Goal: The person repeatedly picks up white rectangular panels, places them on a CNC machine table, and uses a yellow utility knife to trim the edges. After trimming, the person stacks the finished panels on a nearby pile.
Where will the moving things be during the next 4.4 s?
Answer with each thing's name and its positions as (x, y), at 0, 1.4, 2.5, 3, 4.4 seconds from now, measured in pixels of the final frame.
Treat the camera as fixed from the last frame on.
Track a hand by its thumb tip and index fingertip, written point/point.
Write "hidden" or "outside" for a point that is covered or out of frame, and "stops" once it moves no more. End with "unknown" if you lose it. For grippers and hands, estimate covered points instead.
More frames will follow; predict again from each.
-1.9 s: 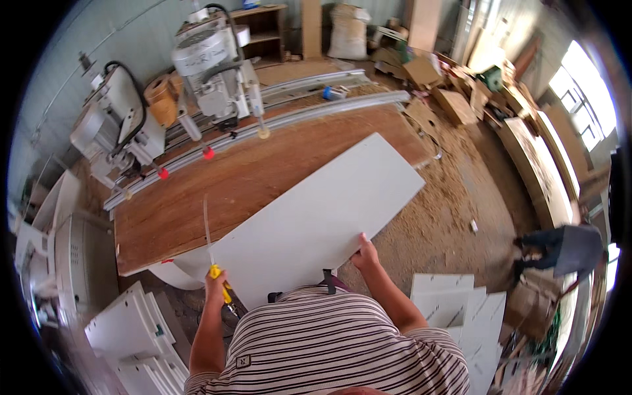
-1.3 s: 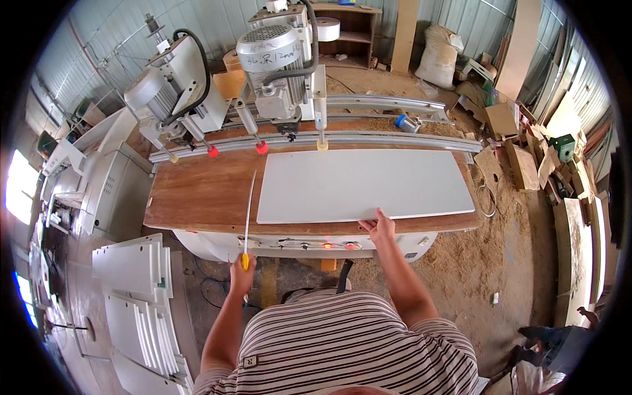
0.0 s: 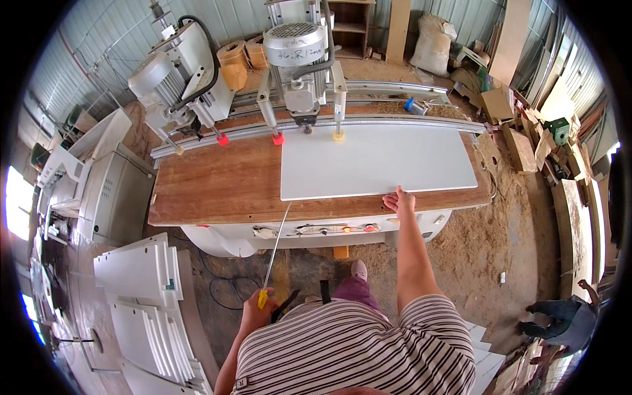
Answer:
yellow air blow gun with long nozzle: (263, 296) (273, 288) (271, 305) (253, 309) (263, 310)
long narrow white panel: (377, 160) (377, 162) (265, 168) (247, 168) (251, 169)
left hand: (272, 299)/(272, 293) (286, 285)/(284, 282) (280, 305)/(278, 299) (261, 312)/(258, 304) (274, 314)/(271, 306)
right hand: (398, 186)/(393, 192) (452, 189)/(469, 172) (330, 199)/(342, 177) (311, 198)/(322, 176) (353, 204)/(355, 194)

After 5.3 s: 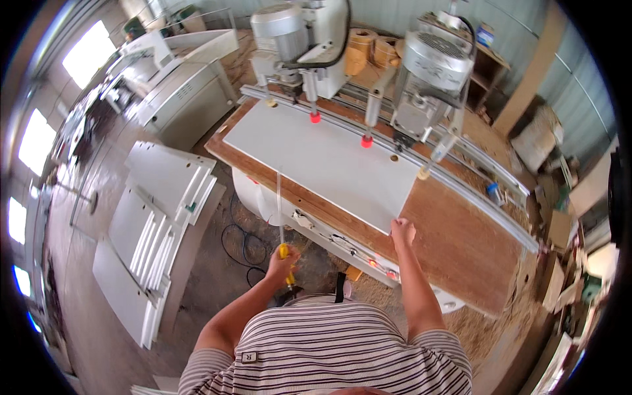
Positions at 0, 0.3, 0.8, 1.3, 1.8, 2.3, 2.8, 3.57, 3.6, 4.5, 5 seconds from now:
yellow air blow gun with long nozzle: (283, 252) (315, 241) (234, 271) (194, 279) (157, 230) (176, 232) (184, 252) (270, 319) (277, 325) (270, 388) outside
long narrow white panel: (318, 163) (295, 167) (248, 191) (194, 210) (163, 186) (157, 174) stops
left hand: (297, 253)/(294, 250) (325, 238)/(323, 237) (243, 269)/(242, 274) (201, 274)/(202, 274) (161, 224)/(163, 228) (178, 230)/(178, 232) (187, 253)/(187, 253) (269, 331)/(269, 325) (275, 337)/(275, 330) (262, 388)/(264, 384) outside
right hand: (396, 222)/(395, 227) (344, 247)/(342, 251) (313, 212)/(317, 218) (236, 208)/(250, 213) (182, 176)/(188, 166) (212, 193)/(217, 190) (254, 253)/(260, 250) (316, 328)/(319, 331) (320, 332)/(322, 335) (256, 393)/(254, 387) outside

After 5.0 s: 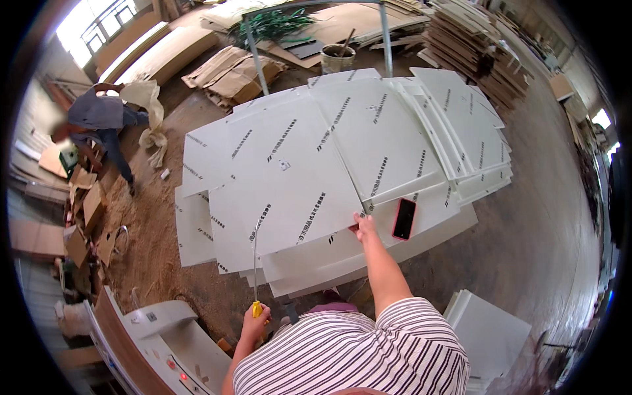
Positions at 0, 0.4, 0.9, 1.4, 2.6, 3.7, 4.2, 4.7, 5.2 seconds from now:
yellow air blow gun with long nozzle: (257, 309) (249, 306) (252, 286) (187, 308) outside outside outside outside outside
wide white panel with printed back: (281, 176) (305, 201) (278, 246) (229, 228) (161, 378) (152, 385) (152, 384) (152, 382) (155, 378)
left hand: (269, 310)/(267, 312) (260, 305)/(259, 308) (268, 285)/(271, 284) (211, 313)/(200, 294) outside outside outside outside outside
right hand: (355, 212)/(358, 213) (379, 248)/(382, 245) (366, 280)/(385, 280) (298, 259)/(303, 261) (172, 324)/(181, 329) (183, 385)/(189, 383) (183, 385)/(189, 383) (183, 383)/(189, 381) (150, 344)/(154, 344)

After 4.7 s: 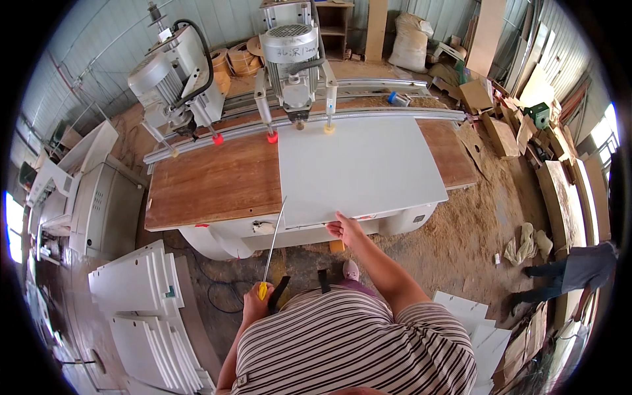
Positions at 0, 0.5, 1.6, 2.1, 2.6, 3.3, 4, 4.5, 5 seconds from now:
yellow air blow gun with long nozzle: (263, 290) (271, 291) (278, 277) (249, 299) (242, 304) (247, 301) (262, 301) (283, 253) (275, 262)
wide white panel with printed back: (359, 170) (358, 169) (336, 174) (263, 179) (258, 178) (257, 181) (258, 183) (253, 190) (246, 200)
left hand: (272, 288)/(269, 288) (279, 289)/(277, 291) (287, 274)/(285, 277) (258, 296)/(256, 295) (250, 300)/(248, 300) (254, 297)/(253, 297) (272, 300)/(272, 303) (293, 248)/(289, 246) (283, 254)/(285, 256)
right hand: (338, 212)/(334, 218) (399, 203)/(395, 206) (386, 209)/(383, 211) (298, 222)/(295, 223) (290, 219)/(288, 222) (292, 223)/(291, 230) (351, 211)/(342, 221) (334, 202)/(332, 206) (322, 238)/(317, 240)

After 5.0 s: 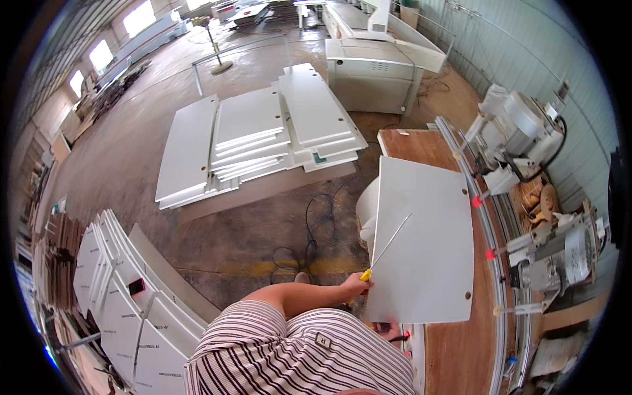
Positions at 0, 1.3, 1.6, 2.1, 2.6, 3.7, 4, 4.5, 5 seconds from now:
yellow air blow gun with long nozzle: (365, 276) (201, 174) (200, 177) (234, 233) (262, 347) (244, 354) (241, 367) (226, 357) (182, 394)
wide white panel with printed back: (423, 240) (244, 137) (237, 120) (247, 121) stops
wide white panel with printed back: (121, 336) (121, 336) (121, 336) (121, 336) (121, 336) (140, 382) (129, 381) (135, 367) (104, 358)
left hand: (374, 283)/(371, 284) (206, 171)/(206, 171) (206, 173)/(207, 174) (238, 225)/(240, 227) (257, 338)/(262, 337) (236, 349)/(240, 348) (232, 361)/(236, 361) (219, 352)/(222, 354) (174, 391)/(177, 391)
right hand: (389, 317)/(386, 311) (276, 148)/(272, 149) (262, 129)/(260, 133) (268, 195)/(271, 200) (225, 240)/(228, 243) (162, 335)/(162, 331) (163, 328)/(164, 327) (166, 298)/(169, 296) (110, 307)/(110, 304)

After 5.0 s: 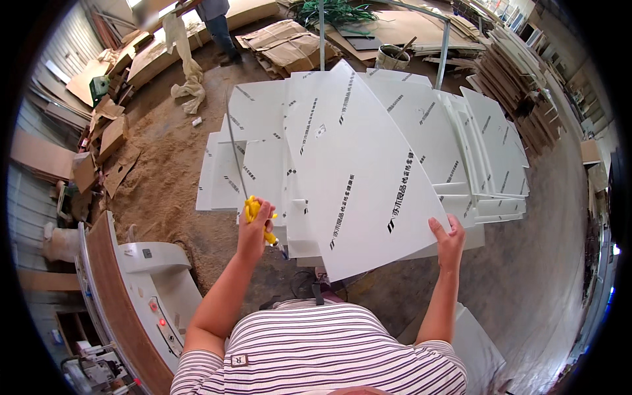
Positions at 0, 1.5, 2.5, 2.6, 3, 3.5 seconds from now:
yellow air blow gun with long nozzle: (254, 210) (242, 267) outside outside (198, 362) (219, 394)
wide white panel with printed back: (365, 173) (288, 229) (184, 362) (181, 365) (180, 361) (174, 369)
left hand: (266, 204)/(266, 206) (258, 260)/(250, 257) (229, 392)/(228, 392) (225, 392)/(224, 391) (197, 359)/(201, 358) (214, 388)/(216, 386)
right hand: (434, 219)/(438, 218) (397, 257)/(385, 259) (161, 292)/(175, 292) (152, 298)/(165, 295) (155, 306)/(155, 296) (156, 314)/(164, 311)

